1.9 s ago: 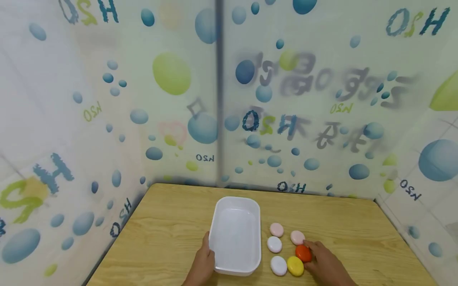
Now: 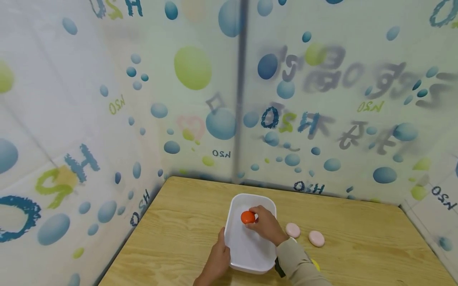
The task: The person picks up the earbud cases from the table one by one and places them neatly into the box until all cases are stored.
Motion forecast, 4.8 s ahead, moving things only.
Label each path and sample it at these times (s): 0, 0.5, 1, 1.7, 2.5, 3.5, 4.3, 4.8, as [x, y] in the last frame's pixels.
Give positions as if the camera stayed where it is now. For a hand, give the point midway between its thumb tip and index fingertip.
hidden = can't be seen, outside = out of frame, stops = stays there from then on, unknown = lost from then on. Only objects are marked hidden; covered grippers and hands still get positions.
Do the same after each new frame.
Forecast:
pink round earbud case: [316, 238] [316, 238] [316, 238] [316, 238] [316, 238] [316, 235] [294, 217] [281, 216]
right hand: [244, 219] [241, 220] [244, 219] [274, 210] [311, 227] [309, 235] [289, 218] [275, 216]

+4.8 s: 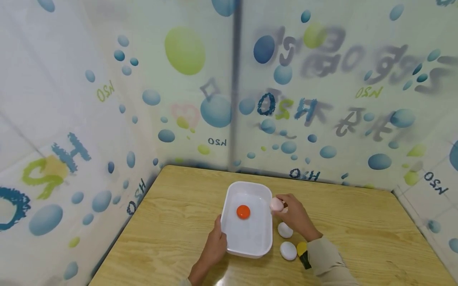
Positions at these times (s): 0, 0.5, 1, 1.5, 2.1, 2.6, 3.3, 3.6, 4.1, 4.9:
pink round earbud case: [276, 204] [266, 205] [260, 206] [255, 208] [250, 212] [247, 216] [260, 220] stops
right hand: [271, 205] [260, 206] [254, 208] [249, 209] [244, 214] [240, 219] [245, 213] [252, 207] [268, 200] [282, 209]

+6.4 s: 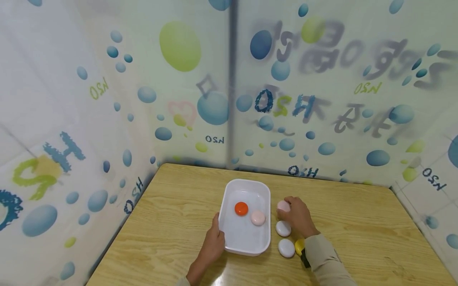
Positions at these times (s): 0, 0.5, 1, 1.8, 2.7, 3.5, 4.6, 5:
pink round earbud case: [283, 207] [279, 199] [269, 196] [259, 195] [254, 197] stops
right hand: [278, 205] [274, 198] [263, 195] [253, 195] [247, 197] stops

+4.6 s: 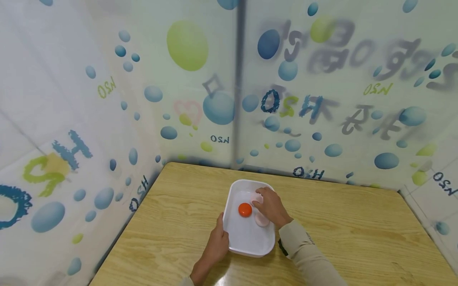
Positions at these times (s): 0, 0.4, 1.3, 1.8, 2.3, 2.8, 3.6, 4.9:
white round earbud case: [288, 230] [288, 230] [288, 230] [288, 230] [288, 230] [288, 229] [286, 214] [270, 203]
right hand: [250, 198] [253, 196] [278, 201] [286, 219] [283, 228] [281, 230] [280, 214] [263, 205]

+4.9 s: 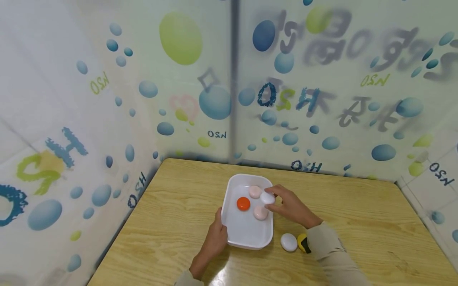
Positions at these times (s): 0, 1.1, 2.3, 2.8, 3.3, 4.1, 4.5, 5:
white round earbud case: [268, 198] [246, 207] [241, 209] [241, 218] stops
right hand: [261, 200] [239, 210] [234, 214] [237, 210] [256, 207] [281, 235] [281, 239] [282, 242]

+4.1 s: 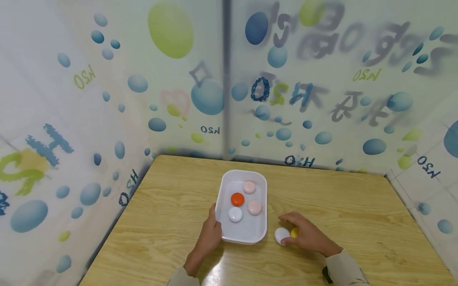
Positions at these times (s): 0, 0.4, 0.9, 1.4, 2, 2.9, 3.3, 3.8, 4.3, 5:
white round earbud case: [282, 236] [282, 236] [282, 235] [276, 223] [274, 207] [252, 206] [247, 210] [244, 221] [251, 231] [251, 231]
right hand: [275, 230] [275, 234] [275, 237] [270, 224] [269, 209] [244, 208] [240, 213] [239, 217] [240, 217] [249, 211]

